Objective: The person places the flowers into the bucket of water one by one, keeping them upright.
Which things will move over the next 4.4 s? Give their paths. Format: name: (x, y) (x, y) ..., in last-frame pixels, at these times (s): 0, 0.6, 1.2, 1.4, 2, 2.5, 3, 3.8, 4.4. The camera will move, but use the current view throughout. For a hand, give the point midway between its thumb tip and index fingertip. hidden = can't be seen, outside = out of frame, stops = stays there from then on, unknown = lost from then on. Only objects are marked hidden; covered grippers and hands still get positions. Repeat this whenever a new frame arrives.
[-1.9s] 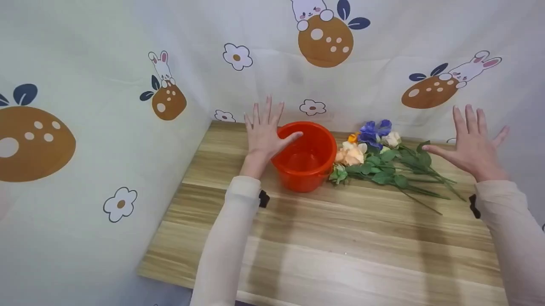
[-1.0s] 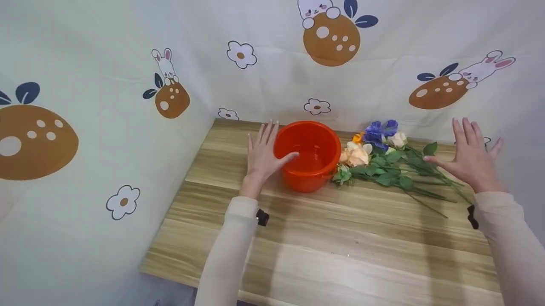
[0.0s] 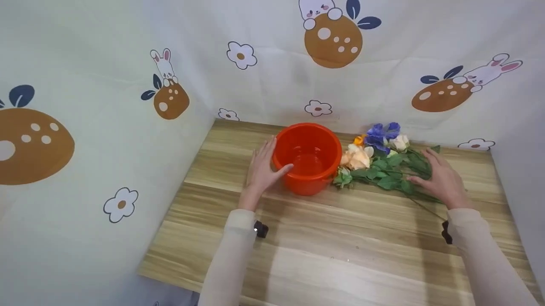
peach rose with dark leaves: (359, 157) (359, 157) (358, 157) (358, 157) (360, 154) (364, 145) (376, 121) (350, 79) (303, 56)
right hand: (411, 166) (410, 177) (410, 179) (411, 178) (412, 175) (413, 170) (419, 155) (378, 132) (323, 120)

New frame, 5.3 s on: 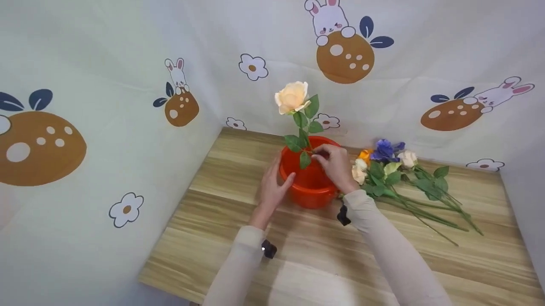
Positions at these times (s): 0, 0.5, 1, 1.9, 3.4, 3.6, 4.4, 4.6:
peach rose with dark leaves: (292, 98) (287, 112) (286, 119) stops
green rose: (349, 193) (349, 193) (349, 193) (349, 193) (350, 192) (350, 192) (360, 175) (359, 168)
right hand: (309, 155) (310, 167) (311, 167) (350, 167) (386, 204) (386, 203) (395, 190) (396, 183)

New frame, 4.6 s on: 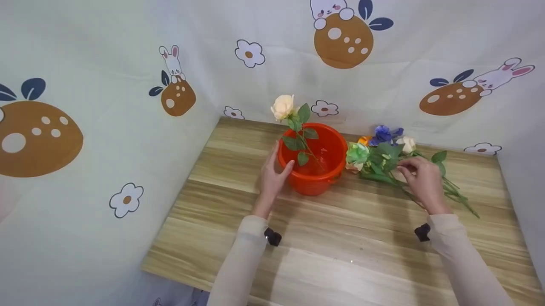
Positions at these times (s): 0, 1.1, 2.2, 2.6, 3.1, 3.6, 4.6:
green rose: (358, 154) (343, 77) (322, 68) (310, 84) (294, 85) (284, 86) (284, 86)
right hand: (395, 168) (366, 111) (318, 110) (314, 127) (308, 132) (322, 131) (376, 143)

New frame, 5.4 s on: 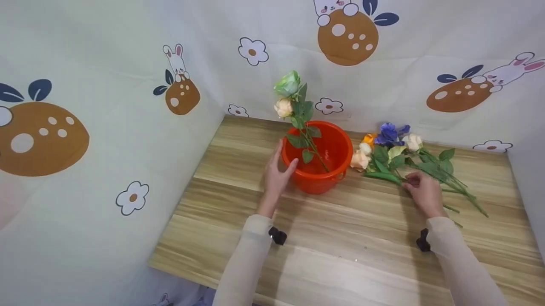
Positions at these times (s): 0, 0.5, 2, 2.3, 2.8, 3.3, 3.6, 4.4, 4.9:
white tulip: (365, 148) (364, 147) (321, 72) (289, 56) (271, 72) (281, 94) (281, 102) (268, 113) (268, 113)
right hand: (401, 182) (400, 188) (355, 129) (325, 117) (301, 130) (304, 149) (304, 154) (333, 139) (393, 155)

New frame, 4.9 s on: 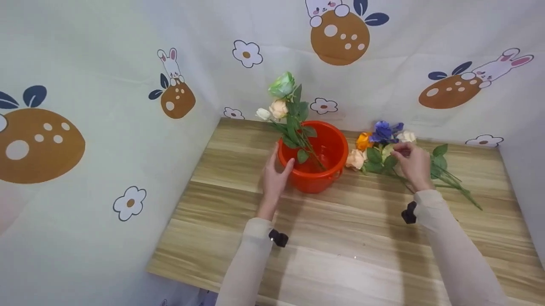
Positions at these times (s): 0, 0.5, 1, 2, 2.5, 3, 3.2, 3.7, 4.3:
peach rose with broad leaves: (356, 159) (357, 161) (359, 156) (337, 93) (292, 61) (281, 61) (285, 75) (296, 90) (285, 94)
right hand: (388, 152) (402, 182) (405, 180) (384, 132) (335, 109) (308, 117) (310, 128) (314, 142) (316, 138)

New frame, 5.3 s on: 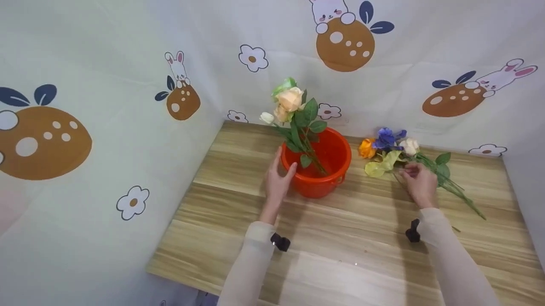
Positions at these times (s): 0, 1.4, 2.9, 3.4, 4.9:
yellow iris: (382, 165) (374, 99) (302, 117) (280, 137) (280, 137)
blue iris: (388, 139) (388, 139) (388, 139) (388, 139) (378, 167)
right hand: (400, 171) (379, 129) (306, 147) (339, 140) (404, 174)

